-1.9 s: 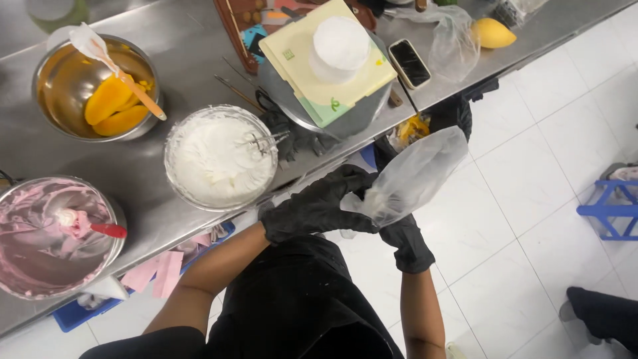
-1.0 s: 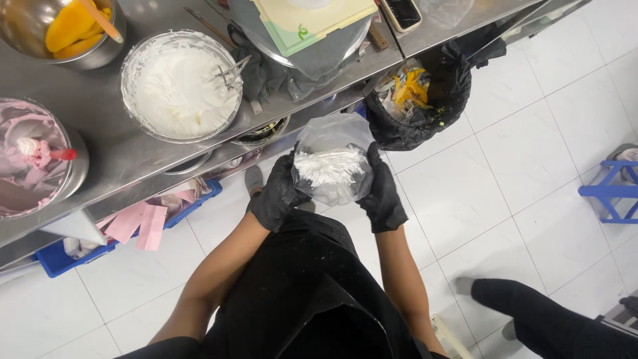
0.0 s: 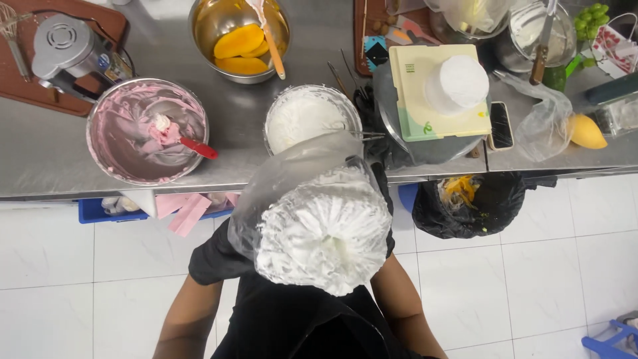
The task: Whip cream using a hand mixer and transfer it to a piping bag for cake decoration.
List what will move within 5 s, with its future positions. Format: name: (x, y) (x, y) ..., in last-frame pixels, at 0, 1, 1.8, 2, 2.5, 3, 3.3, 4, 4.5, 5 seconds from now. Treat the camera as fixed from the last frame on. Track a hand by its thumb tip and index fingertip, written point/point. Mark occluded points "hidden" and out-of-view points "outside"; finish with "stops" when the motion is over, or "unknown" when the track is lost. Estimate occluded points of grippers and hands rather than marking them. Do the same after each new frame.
clear plastic piping bag: (314, 219) (263, 199) (272, 183) (272, 183) (270, 179) (274, 173) (277, 163) (280, 202) (272, 177) (274, 187)
orange-handled spatula: (268, 35) (292, 13) (346, 96) (335, 113) (326, 137) (339, 157) (334, 192) (360, 130) (323, 155) (350, 157)
left hand: (225, 192)/(279, 172) (244, 187)/(267, 173) (285, 192)/(278, 170) (280, 182)/(273, 167) (268, 166)/(273, 152) (269, 148)/(285, 137) (278, 161)/(294, 147) (306, 209)/(294, 175) (287, 184)/(272, 148) (292, 173)/(289, 149)
right hand: (362, 162)/(327, 154) (308, 52)/(309, 27) (373, 105)/(374, 100) (359, 115)/(366, 113) (349, 154)/(343, 158) (380, 206)/(381, 185) (399, 237)/(377, 206) (392, 156)/(388, 147) (341, 166)/(333, 170) (383, 201)/(373, 185)

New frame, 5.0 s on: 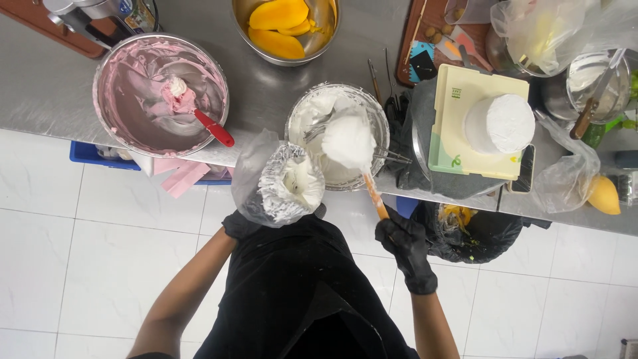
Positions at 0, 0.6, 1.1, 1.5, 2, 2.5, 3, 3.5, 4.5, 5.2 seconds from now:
clear plastic piping bag: (279, 182) (298, 177) (282, 198) (283, 186) (281, 164) (283, 156) (284, 167) (256, 184) (311, 153) (277, 128)
orange-handled spatula: (367, 177) (346, 220) (373, 170) (336, 173) (359, 187) (368, 222) (353, 217) (345, 175) (365, 218) (350, 175)
left hand: (301, 173)/(303, 146) (315, 185)/(313, 154) (296, 201)/(301, 175) (287, 188)/(293, 167) (281, 183)/(286, 158) (301, 172)/(288, 137) (288, 164)/(296, 139) (243, 177)/(253, 162) (307, 143)/(322, 123) (309, 147)/(312, 120)
right hand: (388, 226)/(380, 206) (406, 271)/(387, 239) (391, 198)/(390, 185) (350, 186)/(346, 186) (379, 241)/(381, 217) (422, 275)/(416, 248) (412, 267)/(400, 236) (360, 197)/(357, 193) (413, 282)/(404, 244) (366, 175)/(367, 155)

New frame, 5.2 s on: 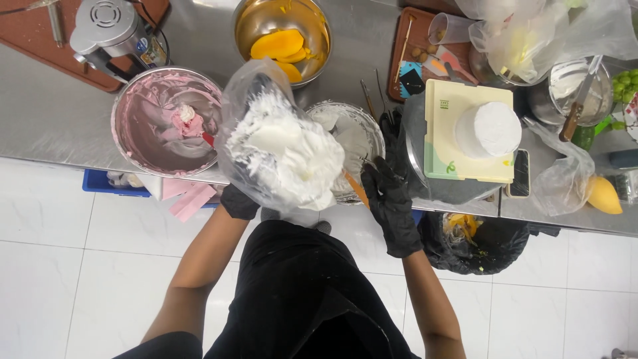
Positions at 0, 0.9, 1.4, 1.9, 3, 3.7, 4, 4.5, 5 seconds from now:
clear plastic piping bag: (280, 143) (390, 109) (389, 128) (375, 157) (369, 119) (438, 84) (420, 134) (383, 128) (504, 176)
left hand: (311, 159)/(313, 133) (341, 124)/(345, 110) (379, 147)/(382, 125) (408, 133)/(414, 92) (282, 219)/(290, 206) (283, 221)/(289, 214) (297, 226)/(303, 219) (293, 230)/(299, 225) (318, 219)/(327, 214)
right hand: (368, 184)/(367, 165) (533, 74)/(509, 66) (417, 120)/(412, 108) (382, 150)/(387, 119) (414, 75)/(398, 72) (483, 112)/(464, 89) (450, 119)/(439, 100) (383, 127)/(392, 116) (468, 187)/(534, 184)

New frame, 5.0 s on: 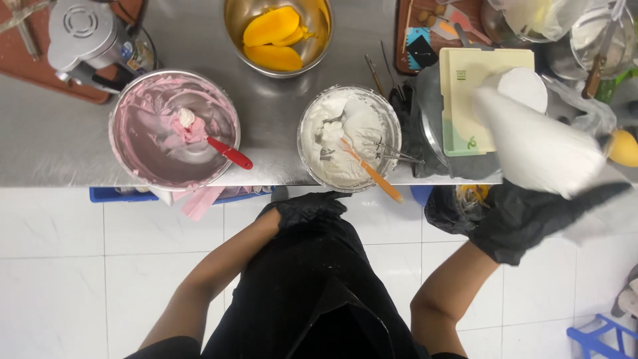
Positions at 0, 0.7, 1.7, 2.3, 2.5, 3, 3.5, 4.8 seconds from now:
clear plastic piping bag: (543, 150) (548, 214) (507, 194) (524, 175) (516, 168) (534, 164) (533, 161) (610, 180)
white cake on square board: (501, 98) (501, 98) (501, 98) (487, 109) (480, 109) (480, 112) (463, 112) (475, 113)
round grey cake turntable: (475, 115) (475, 115) (463, 116) (453, 120) (450, 119) (449, 120) (437, 121) (447, 120)
left hand: (339, 207)/(347, 200) (311, 205)/(322, 198) (426, 182)/(426, 174) (387, 144)/(400, 150) (368, 138)/(385, 139) (366, 135)/(387, 133) (363, 145)/(379, 147) (376, 136)/(394, 138)
right hand: (503, 163)/(578, 155) (601, 226)/(582, 217) (545, 166)/(502, 160) (581, 172)/(563, 172) (567, 166)/(550, 169) (564, 155)/(555, 158) (555, 150)/(558, 157) outside

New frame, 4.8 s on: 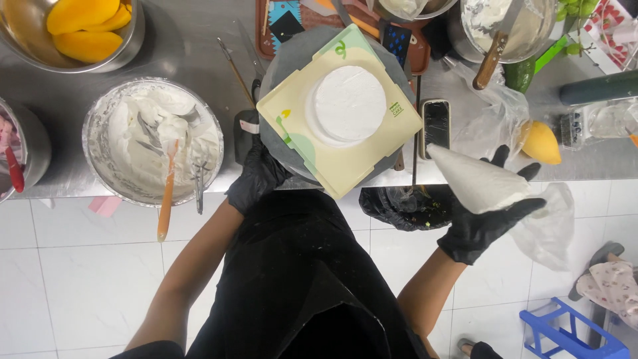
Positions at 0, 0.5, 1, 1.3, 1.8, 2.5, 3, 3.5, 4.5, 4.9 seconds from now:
clear plastic piping bag: (488, 185) (416, 164) (416, 164) (421, 160) (425, 157) (426, 158) (427, 154) (428, 155) (473, 165) (428, 168)
left hand: (258, 130)/(288, 130) (280, 144)/(302, 145) (255, 129)/(282, 130) (243, 127)/(262, 119) (247, 126)/(272, 122) (248, 125)/(278, 120) (243, 123)/(270, 116) (256, 128)/(283, 125) (236, 115)/(271, 111) (285, 152)/(305, 150)
right hand: (539, 198)/(528, 160) (457, 156)/(439, 148) (467, 158)/(441, 153) (469, 154)/(452, 149) (490, 152)/(453, 152) (491, 149)/(465, 152) (493, 142)/(470, 148) (492, 143)/(476, 147) (531, 172)/(509, 151) (489, 160)/(466, 152)

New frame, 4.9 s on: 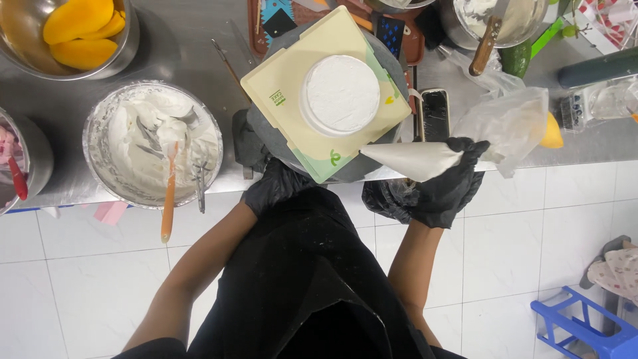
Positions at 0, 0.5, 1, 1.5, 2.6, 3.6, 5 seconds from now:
clear plastic piping bag: (427, 160) (415, 158) (415, 150) (425, 145) (431, 138) (443, 135) (406, 104)
left hand: (284, 152)/(304, 149) (289, 151)/(306, 151) (234, 129)/(267, 122) (228, 122)/(262, 113) (250, 135)/(282, 133) (276, 142)/(297, 140) (247, 121)/(270, 116)
right hand: (487, 148)/(463, 141) (449, 143)/(434, 134) (471, 138)/(450, 134) (484, 132)/(460, 142) (493, 120)/(487, 109) (509, 116)/(490, 116) (413, 80)/(396, 97)

